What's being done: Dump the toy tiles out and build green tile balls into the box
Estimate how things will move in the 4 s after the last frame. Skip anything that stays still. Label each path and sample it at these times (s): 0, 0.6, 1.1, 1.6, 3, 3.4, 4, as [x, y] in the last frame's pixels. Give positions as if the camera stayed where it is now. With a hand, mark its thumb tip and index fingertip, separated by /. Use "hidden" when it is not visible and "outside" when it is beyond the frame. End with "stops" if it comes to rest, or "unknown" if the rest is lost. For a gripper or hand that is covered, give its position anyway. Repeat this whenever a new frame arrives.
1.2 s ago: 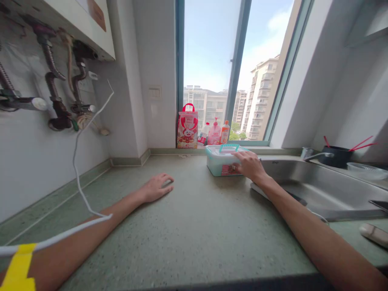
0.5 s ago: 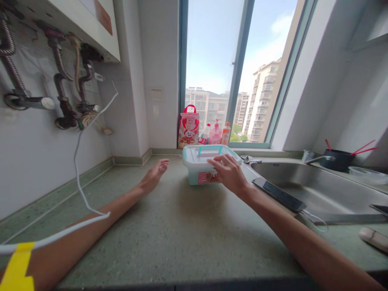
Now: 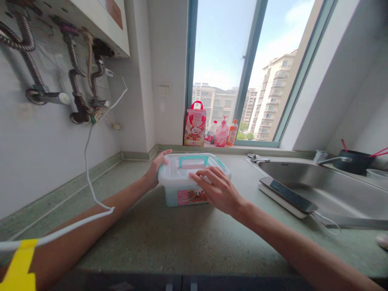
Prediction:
light blue plastic storage box: [191, 186] [192, 188] [192, 189] [193, 189] [198, 187] stops
clear box lid with teal handle: [193, 167] [193, 170] [193, 169] [193, 168] [232, 149] [230, 154] [229, 148]
left hand: [168, 163]/[171, 151] [167, 164]/[173, 153] [165, 163]/[173, 154] [162, 166]/[172, 156] [165, 166]/[167, 176] [165, 166]/[170, 175] [160, 161]/[168, 167]
right hand: [204, 183]/[187, 175] [220, 161]/[216, 157] [224, 167]/[217, 159] [227, 167]/[220, 156] [234, 148]/[237, 148] [233, 150]/[236, 151] [191, 154]/[194, 160]

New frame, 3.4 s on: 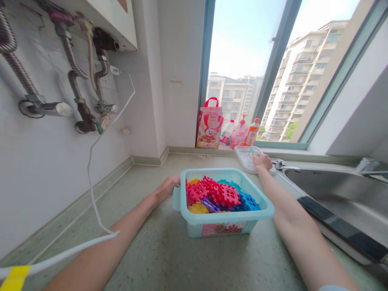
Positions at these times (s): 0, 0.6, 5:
clear box lid with teal handle: [250, 159] [261, 161] hidden
pile of colorful toy tiles: [219, 196] [218, 194] [172, 184]
left hand: [182, 179]/[186, 188] [176, 173]/[183, 178] [143, 161]/[147, 158]
right hand: [254, 155]/[258, 155] [211, 167]/[213, 171] unknown

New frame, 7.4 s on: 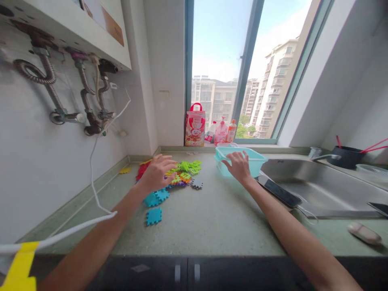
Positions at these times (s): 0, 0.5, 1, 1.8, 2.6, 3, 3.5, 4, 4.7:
pile of colorful toy tiles: [171, 178] [166, 176] [161, 175] [169, 177] [149, 183] stops
bunch of green toy tiles: hidden hidden hidden hidden [186, 170] [190, 170] [198, 166] [202, 177] [201, 178]
left hand: [174, 173]/[177, 169] [174, 224]/[183, 204] [164, 195]/[165, 189] [167, 193]/[168, 184] [170, 180]/[173, 171] [188, 176]/[184, 172] [195, 189]/[193, 183] [183, 190]/[181, 183] [178, 178]/[172, 175]
right hand: [223, 161]/[226, 160] [202, 188]/[196, 180] [169, 201]/[170, 195] [191, 189]/[188, 182] [193, 176]/[191, 166] [192, 176]/[190, 169] [198, 171]/[198, 165] [200, 183]/[199, 175] [204, 183]/[202, 176]

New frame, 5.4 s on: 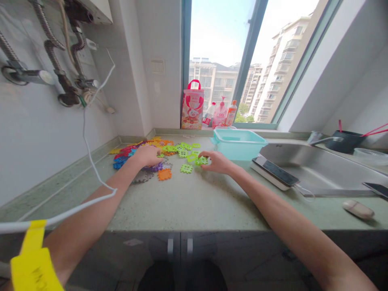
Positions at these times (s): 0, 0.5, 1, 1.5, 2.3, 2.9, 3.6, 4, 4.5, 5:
bunch of green toy tiles: [199, 161] [194, 160] [199, 165] [191, 165] [194, 170] stops
left hand: [162, 160]/[159, 156] [160, 158]/[158, 153] [182, 166]/[182, 161] [182, 176]/[182, 165] [164, 151]/[172, 148] [170, 148]/[169, 147] [191, 169]/[193, 167] [189, 172]/[188, 165] [176, 153]/[177, 149] [178, 161]/[186, 155]
right hand: [202, 166]/[198, 159] [195, 164]/[191, 157] [200, 170]/[195, 162] [196, 167]/[190, 159] [195, 175]/[191, 165] [201, 158]/[197, 149] [201, 157]/[202, 153] [194, 163]/[192, 157] [193, 170]/[189, 164] [189, 176]/[181, 161]

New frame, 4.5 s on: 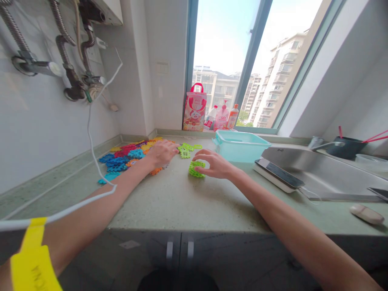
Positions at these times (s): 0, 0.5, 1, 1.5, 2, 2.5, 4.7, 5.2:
bunch of green toy tiles: [196, 169] [197, 168] [198, 171] [198, 168] [211, 137] [260, 96] hidden hidden
left hand: [178, 151]/[180, 148] [180, 161]/[188, 155] [180, 160]/[184, 156] [190, 155]/[191, 153] [192, 152]/[188, 146] stops
right hand: [195, 169]/[191, 163] [191, 175]/[183, 160] [197, 177]/[189, 166] [197, 175]/[190, 164] [208, 139]/[204, 131] [252, 98]/[260, 88] unknown

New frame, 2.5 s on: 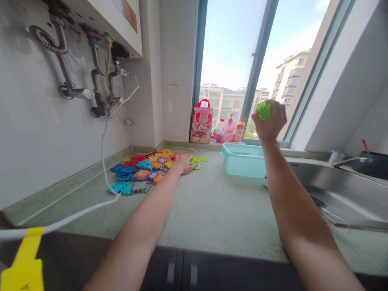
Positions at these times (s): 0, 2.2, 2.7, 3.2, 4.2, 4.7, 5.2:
bunch of green toy tiles: [198, 161] [198, 161] [198, 161] [198, 161] [192, 161] [201, 165] [202, 174]
left hand: [198, 164]/[194, 158] [198, 164]/[194, 159] [198, 165]/[194, 159] [199, 164]/[194, 160] [188, 159]/[190, 159] [195, 163]/[195, 162] [188, 160]/[188, 161]

